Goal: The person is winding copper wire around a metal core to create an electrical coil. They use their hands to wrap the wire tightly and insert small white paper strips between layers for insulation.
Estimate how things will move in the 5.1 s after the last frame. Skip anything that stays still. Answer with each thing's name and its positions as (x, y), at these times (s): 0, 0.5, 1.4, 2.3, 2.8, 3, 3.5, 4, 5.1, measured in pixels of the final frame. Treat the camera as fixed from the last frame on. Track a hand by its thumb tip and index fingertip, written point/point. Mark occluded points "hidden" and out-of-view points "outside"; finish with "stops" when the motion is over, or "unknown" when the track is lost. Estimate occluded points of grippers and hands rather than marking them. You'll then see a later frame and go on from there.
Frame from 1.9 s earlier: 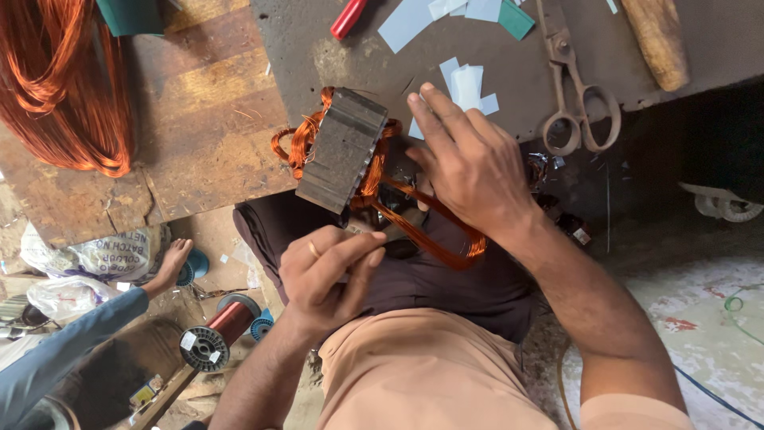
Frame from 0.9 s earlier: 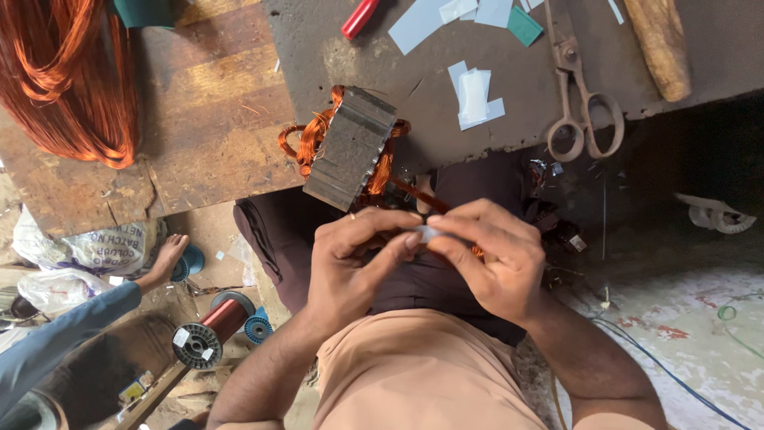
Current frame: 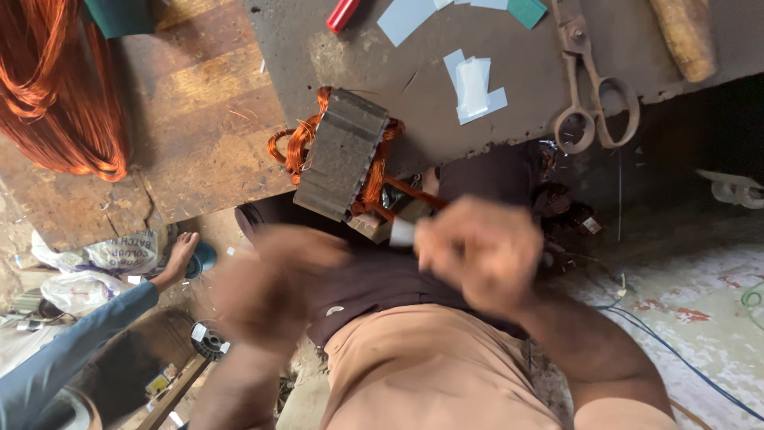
metal stator core with copper windings: (340, 154) (340, 154) (345, 154) (344, 153) (346, 147) (370, 148) (305, 154) (266, 150) (301, 167)
loop of copper wire: (412, 201) (412, 201) (412, 201) (412, 201) (412, 201) (452, 226) (428, 213) (426, 207) (462, 180)
left hand: (304, 254)/(319, 252) (235, 172)/(236, 176) (304, 137)/(314, 115) (321, 134)/(322, 126) (318, 128)/(323, 115) (324, 94)/(306, 58) (303, 149)/(262, 93) (279, 99)/(216, 61) (304, 126)/(321, 89)
right hand: (424, 239)/(424, 240) (389, 182)/(392, 173) (391, 179)/(398, 172) (399, 187)/(394, 173) (408, 196)/(397, 173) (478, 219)/(482, 197) (503, 218)/(493, 209) (538, 254)/(520, 234) (575, 200)/(582, 186)

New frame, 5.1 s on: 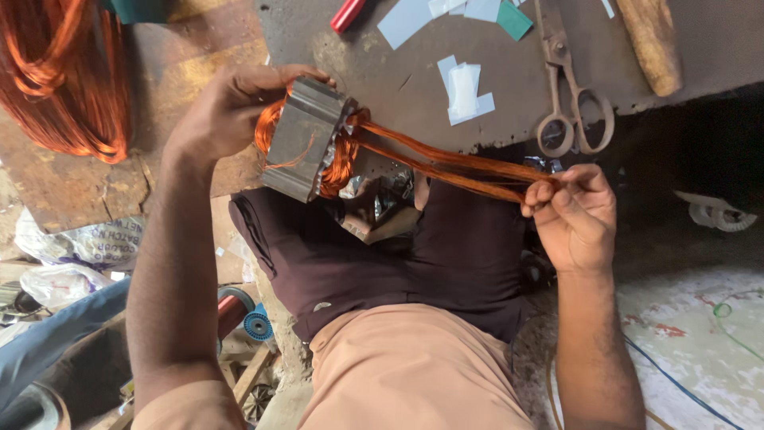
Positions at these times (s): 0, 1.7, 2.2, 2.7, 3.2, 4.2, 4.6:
metal stator core with copper windings: (303, 139) (287, 119) (287, 119) (287, 119) (302, 140) (314, 134) (316, 134)
loop of copper wire: (454, 167) (476, 168) (469, 110) (403, 191) (408, 161) (409, 170) (407, 155)
left hand: (308, 110)/(326, 76) (608, 79)/(591, 58) outside/(527, 6) unknown
right hand: (560, 194)/(566, 181) (518, 195)/(500, 175) (461, 133)/(440, 115) (373, 193)/(362, 171) (375, 175)/(377, 166) (361, 177)/(367, 147) (367, 172)/(374, 157)

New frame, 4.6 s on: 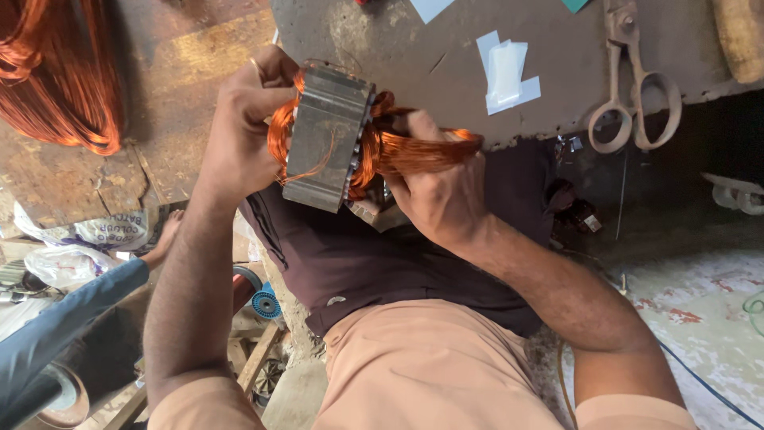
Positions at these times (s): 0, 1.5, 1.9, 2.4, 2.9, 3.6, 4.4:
loop of copper wire: (427, 148) (417, 128) (417, 125) (418, 125) (417, 125) (414, 123) (407, 109)
left hand: (329, 125)/(330, 103) (308, 113)/(306, 103) (311, 115)/(300, 107) (309, 117)/(296, 116) (316, 120)/(292, 121) (302, 109)/(284, 104) (277, 104)/(285, 81)
right hand: (379, 164)/(389, 149) (376, 152)/(389, 143) (377, 150)/(389, 141) (375, 147)/(383, 136) (374, 146)/(384, 138) (372, 149)/(384, 140) (385, 143)/(395, 139)

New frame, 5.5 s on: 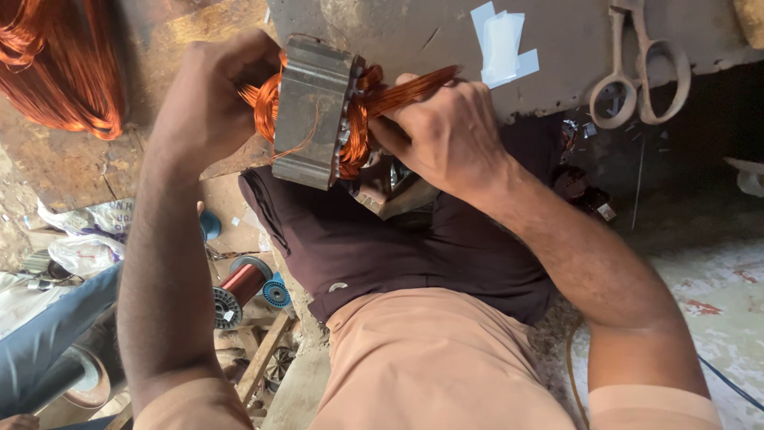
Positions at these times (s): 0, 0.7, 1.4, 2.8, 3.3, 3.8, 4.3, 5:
metal stator core with copper windings: (313, 112) (313, 113) (311, 109) (313, 121) (316, 119) (316, 123) (310, 116) (326, 100)
loop of copper wire: (407, 92) (409, 92) (412, 105) (411, 90) (412, 87) (413, 96) (410, 88) (401, 125)
left hand: (299, 93)/(294, 66) (294, 92)/(282, 80) (289, 100)/(281, 55) (266, 137)/(292, 71) (296, 131)/(294, 67) (282, 131)/(293, 75) (281, 109)/(264, 75) (258, 82)/(259, 31)
right hand: (374, 126)/(399, 124) (370, 126)/(392, 126) (383, 137)/(377, 125) (369, 124)/(394, 115) (354, 111)/(386, 111) (379, 117)/(398, 118) (393, 168)/(389, 141) (412, 124)/(412, 103)

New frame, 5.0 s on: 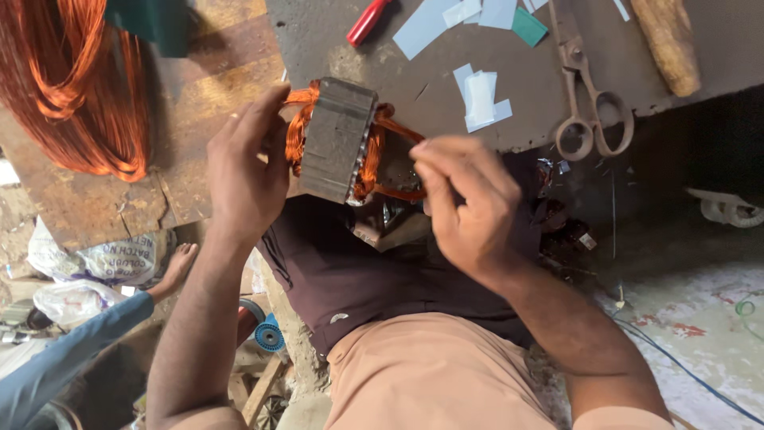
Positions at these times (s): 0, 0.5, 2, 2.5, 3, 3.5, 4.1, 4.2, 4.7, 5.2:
loop of copper wire: (403, 161) (405, 182) (400, 220) (401, 217) (399, 214) (400, 211) (403, 203) (402, 206) (398, 208) (424, 196)
left hand: (278, 127)/(282, 87) (282, 153)/(307, 117) (312, 152)/(331, 132) (323, 149)/(335, 129) (329, 142)/(340, 118) (323, 135)/(333, 110) (308, 133)/(315, 117) (314, 135)/(322, 115) (316, 142)/(333, 96) (303, 140)/(327, 96)
right hand: (413, 160)/(414, 143) (418, 170)/(431, 151) (390, 164)/(384, 151) (390, 161)/(397, 156) (389, 161)/(393, 148) (385, 156)/(392, 146) (387, 151)/(396, 153) (388, 156)/(395, 154) (394, 164)/(398, 158) (445, 169)/(436, 161)

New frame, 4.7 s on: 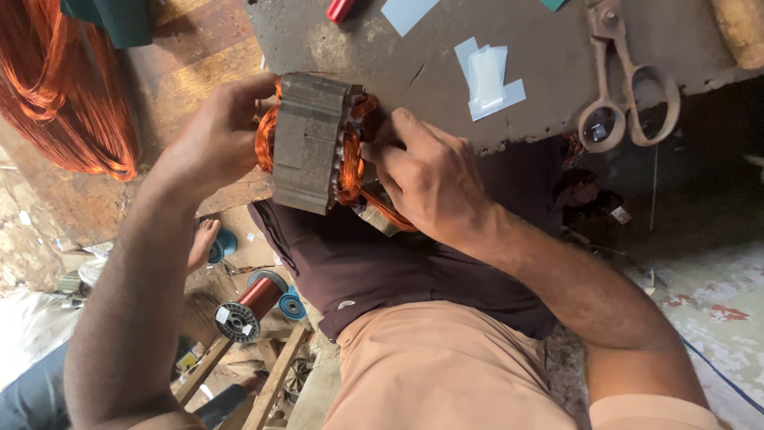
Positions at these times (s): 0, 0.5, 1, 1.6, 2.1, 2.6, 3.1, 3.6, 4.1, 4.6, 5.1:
metal stator core with copper windings: (309, 142) (317, 136) (307, 141) (275, 129) (278, 151) (278, 153) (286, 145) (283, 146) (282, 158) (284, 151) (280, 145)
loop of copper wire: (384, 210) (412, 197) (399, 212) (403, 127) (388, 154) (389, 148) (396, 145) (396, 147) (397, 152) (400, 148) (401, 130)
left hand: (295, 138)/(311, 85) (283, 135)/(306, 83) (298, 130)/(302, 90) (278, 129)/(248, 87) (280, 121)/(273, 69) (294, 128)/(288, 82) (273, 143)/(266, 96) (257, 129)/(264, 92) (302, 130)/(302, 82) (299, 109)/(300, 79) (275, 96)/(283, 72)
right hand: (378, 162)/(382, 156) (435, 166)/(425, 157) (425, 180)/(384, 155) (320, 175)/(264, 166) (439, 201)/(436, 153) (451, 174)/(437, 167) (452, 171)/(438, 161) (452, 174)/(439, 161) (456, 181)/(442, 167) (454, 177)/(441, 169) (441, 213)/(415, 171)

